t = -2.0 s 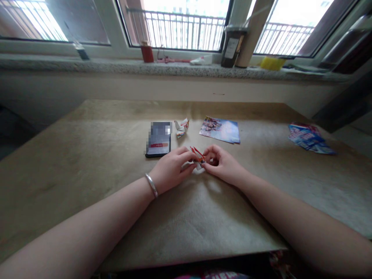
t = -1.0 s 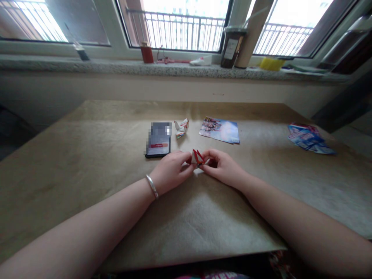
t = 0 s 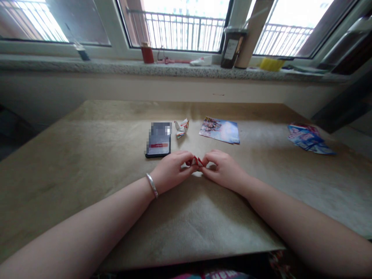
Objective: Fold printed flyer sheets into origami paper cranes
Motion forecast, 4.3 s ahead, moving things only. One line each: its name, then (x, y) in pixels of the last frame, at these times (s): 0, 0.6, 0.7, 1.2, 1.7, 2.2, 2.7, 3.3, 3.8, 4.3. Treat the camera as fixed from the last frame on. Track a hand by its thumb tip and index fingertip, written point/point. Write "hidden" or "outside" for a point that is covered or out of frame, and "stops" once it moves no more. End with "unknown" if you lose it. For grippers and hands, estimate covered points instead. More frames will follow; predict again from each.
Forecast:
left hand: (197, 167)/(194, 170) (199, 168)/(195, 169) (198, 167)/(196, 167) (198, 168)/(198, 170) (195, 166)/(198, 163) (195, 167)/(200, 150) (197, 168)/(197, 157) (194, 161)/(199, 152) (194, 161)/(196, 164) (197, 164)/(195, 162)
right hand: (201, 169)/(203, 170) (200, 166)/(203, 167) (200, 166)/(203, 166) (199, 170)/(203, 171) (200, 166)/(199, 165) (201, 166)/(195, 158) (199, 167)/(201, 160) (202, 161)/(197, 159) (202, 164)/(200, 162) (200, 167)/(199, 165)

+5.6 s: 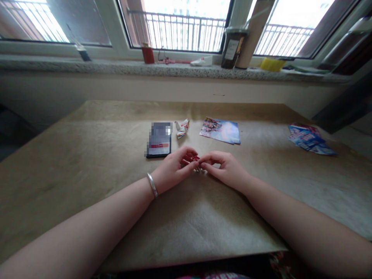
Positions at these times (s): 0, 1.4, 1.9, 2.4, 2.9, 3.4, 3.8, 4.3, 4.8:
red and white paper crane: (197, 164) (197, 171) (198, 174) (197, 174) (196, 172) (194, 168) (194, 166) stops
left hand: (199, 164)/(198, 159) (197, 166)/(198, 161) (202, 173)/(200, 173) (202, 173)/(198, 177) (201, 173)/(198, 176) (198, 169)/(194, 173) (199, 166)/(194, 168) stops
right hand: (202, 166)/(198, 166) (202, 168)/(200, 165) (206, 168)/(205, 169) (207, 170)/(204, 171) (206, 169)/(203, 171) (204, 170)/(202, 171) (203, 169)/(204, 168) (204, 167)/(204, 168) (203, 168)/(205, 170)

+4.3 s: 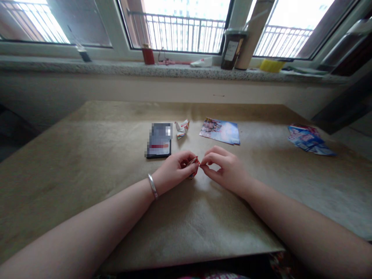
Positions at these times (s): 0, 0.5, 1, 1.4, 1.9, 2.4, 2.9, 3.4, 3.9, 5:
red and white paper crane: (194, 166) (194, 165) (195, 164) (195, 165) (197, 161) (198, 160) (197, 164) (198, 166) (198, 165) (201, 158)
left hand: (201, 167)/(197, 168) (200, 167)/(196, 169) (197, 167)/(195, 168) (199, 164)/(197, 166) (200, 165)/(199, 154) (198, 163)/(200, 163) (199, 165)/(199, 164) (199, 166)/(200, 166) (198, 163)/(193, 161) (198, 163)/(198, 162)

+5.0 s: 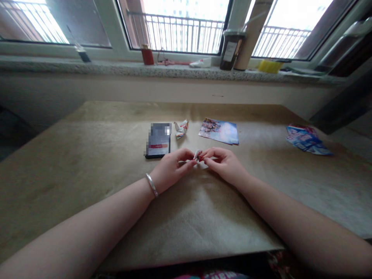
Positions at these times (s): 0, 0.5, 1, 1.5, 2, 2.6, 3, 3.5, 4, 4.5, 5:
left hand: (197, 162)/(196, 162) (194, 158)/(195, 161) (193, 154)/(186, 157) (198, 163)/(194, 163) (196, 159)/(193, 161) (198, 162)/(194, 163) (197, 162)/(195, 168) (195, 159)/(193, 163) (191, 155)/(194, 158) (191, 154)/(194, 154) (191, 151)/(194, 157)
right hand: (203, 160)/(205, 163) (203, 160)/(205, 163) (205, 158)/(210, 160) (202, 166)/(200, 162) (203, 158)/(205, 160) (200, 161)/(203, 164) (198, 162)/(202, 166) (202, 159)/(204, 163) (204, 157)/(201, 157) stops

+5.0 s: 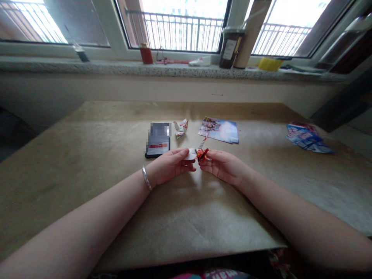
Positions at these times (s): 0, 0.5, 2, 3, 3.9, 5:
red and white paper crane: (199, 154) (198, 153) (199, 149) (199, 147) (200, 164) (205, 143)
left hand: (191, 150)/(194, 156) (190, 151)/(191, 155) (188, 150)/(190, 157) (184, 143)/(186, 153) (187, 145)/(190, 155) (195, 174)/(196, 169)
right hand: (204, 154)/(200, 154) (205, 153)/(200, 150) (212, 147)/(203, 149) (212, 141)/(213, 148) (202, 159)/(202, 158) (205, 145)/(211, 146)

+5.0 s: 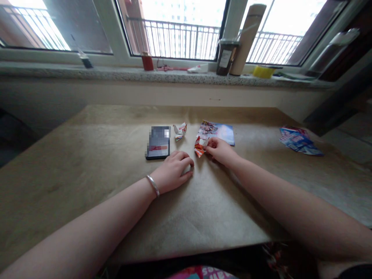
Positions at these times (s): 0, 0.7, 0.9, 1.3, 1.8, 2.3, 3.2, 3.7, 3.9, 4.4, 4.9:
red and white paper crane: (201, 146) (187, 132) stops
blue printed flyer sheet: (217, 133) (217, 133) (217, 133) (217, 133) (217, 132) (219, 135) (213, 144) (208, 149) (206, 153) (200, 157) (203, 166)
left hand: (192, 172)/(193, 169) (192, 173)/(194, 169) (191, 174)/(192, 168) (192, 174)/(193, 167) (193, 174)/(194, 168) (193, 174)/(195, 168) (193, 170)/(195, 163) (193, 168)/(197, 159) (194, 168)/(198, 158) (197, 174)/(200, 166) (193, 172)/(198, 170)
right hand: (201, 147)/(207, 148) (192, 133)/(192, 133) (192, 135)/(192, 130) (214, 144)/(211, 143) (217, 146)/(215, 140) (217, 148)/(217, 147) (214, 157)/(213, 159) (216, 164)/(206, 168) (214, 166)/(209, 174) (216, 164)/(213, 166) (222, 163)/(219, 165)

